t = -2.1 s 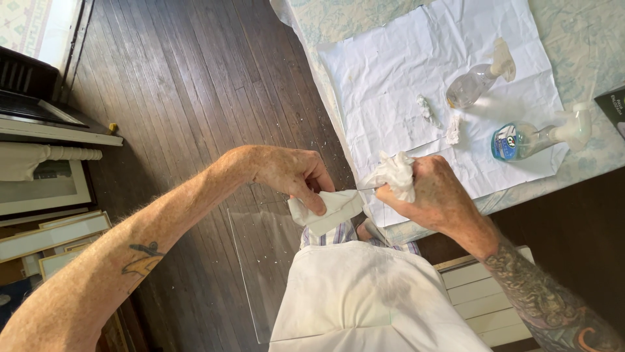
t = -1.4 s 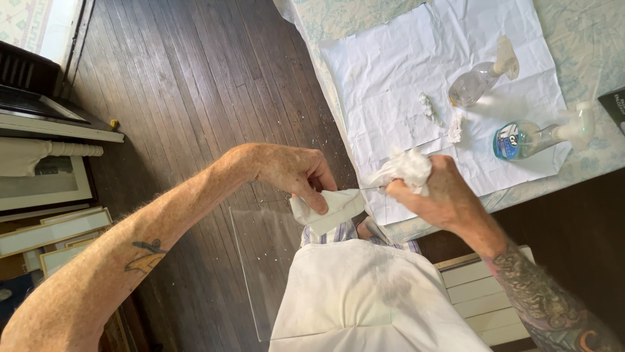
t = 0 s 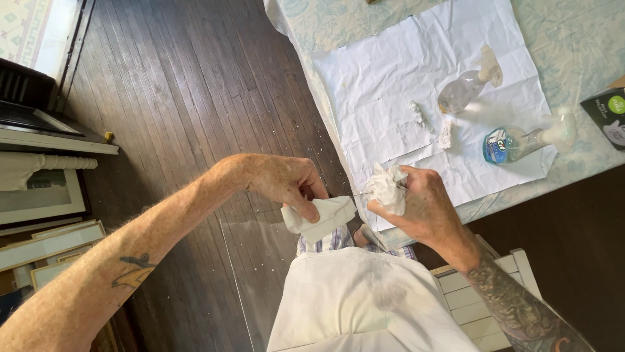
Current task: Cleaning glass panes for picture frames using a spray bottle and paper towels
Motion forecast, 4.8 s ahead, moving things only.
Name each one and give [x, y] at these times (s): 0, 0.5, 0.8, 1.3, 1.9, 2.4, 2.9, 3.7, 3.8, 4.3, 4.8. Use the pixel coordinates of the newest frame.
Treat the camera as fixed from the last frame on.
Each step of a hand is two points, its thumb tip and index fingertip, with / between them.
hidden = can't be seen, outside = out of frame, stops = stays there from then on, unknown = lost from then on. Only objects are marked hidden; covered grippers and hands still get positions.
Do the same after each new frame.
crumpled white paper towel: [387, 188] [382, 188] [378, 195] [371, 200] [400, 190] [375, 195] [382, 178] [392, 192] [387, 202] [376, 199] [378, 195]
right hand: [374, 199]/[389, 202] [387, 186]/[373, 170] [416, 176]/[355, 178] [367, 198]/[370, 209] [403, 170]/[402, 192] [364, 191]/[379, 207] [379, 183]/[377, 185] [395, 192]/[392, 194] [386, 202]/[384, 210] [371, 200]/[387, 203] [378, 195]/[391, 188]

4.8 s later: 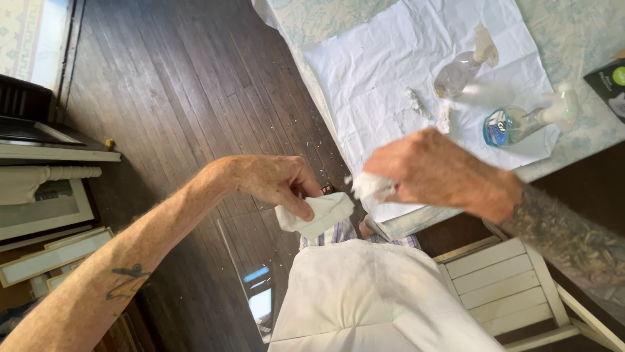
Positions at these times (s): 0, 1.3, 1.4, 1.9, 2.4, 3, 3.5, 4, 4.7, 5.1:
clear glass pane: [311, 264] [311, 266] [313, 265] [314, 265] [314, 265] [314, 267] [315, 268] [316, 269] [319, 272] [319, 279]
folded white paper towel: [316, 213] [316, 219] [317, 218] [317, 217] [317, 218] [318, 220] [319, 220] [319, 222] [325, 239] [325, 254]
crumpled white paper towel: [372, 188] [382, 176] [380, 175] [381, 171] [381, 170] [381, 172] [384, 172] [384, 174] [411, 191] [424, 228]
left hand: [311, 219]/[325, 212] [312, 223]/[327, 216] [313, 225]/[327, 218] [313, 224]/[326, 218] [313, 226]/[326, 220] [313, 227]/[326, 221] [314, 228]/[326, 222] [314, 230]/[327, 223] [317, 246]/[327, 239] [321, 262]/[304, 261]
right hand: [372, 188]/[385, 180] [376, 207]/[363, 191] [379, 207]/[370, 195] [372, 203]/[371, 193] [370, 203]/[371, 193] [372, 206]/[372, 195] [372, 209]/[372, 197] [372, 212]/[374, 201] [393, 229]/[393, 209] [428, 252]/[404, 236]

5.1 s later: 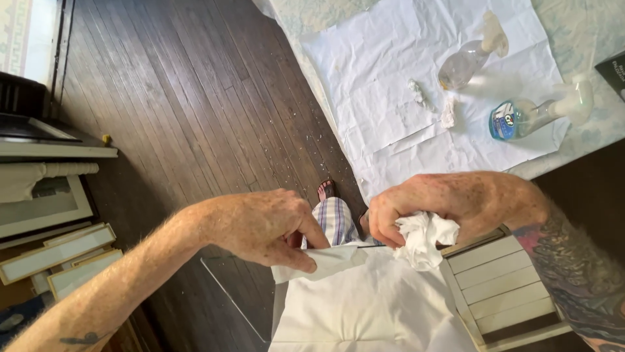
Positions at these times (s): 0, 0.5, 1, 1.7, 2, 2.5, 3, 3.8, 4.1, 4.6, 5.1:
clear glass pane: [312, 291] [308, 292] [311, 286] [314, 284] [315, 284] [317, 280] [313, 271] stops
folded white paper towel: [320, 262] [319, 264] [321, 258] [323, 255] [323, 253] [325, 247] [319, 217] stops
crumpled white paper towel: [425, 239] [426, 237] [424, 230] [428, 225] [427, 224] [425, 218] [410, 158] [365, 190] [400, 157] [372, 192] [406, 167]
left hand: [316, 270]/[298, 270] [315, 273]/[294, 265] [313, 267]/[299, 261] [316, 262]/[302, 259] [315, 262]/[304, 259] [316, 256]/[313, 259] [315, 224]/[331, 214] [315, 222]/[328, 214] [310, 221]/[325, 215] [315, 225]/[331, 217] [312, 226]/[328, 218]
right hand: [430, 267]/[404, 246] [413, 249]/[407, 243] [414, 241]/[407, 235] [413, 238]/[410, 226] [417, 236]/[407, 226] [409, 229]/[409, 219] [414, 143]/[396, 130] [361, 188]/[361, 187] [405, 137]/[401, 148] [369, 198]/[373, 190] [408, 165]/[409, 175]

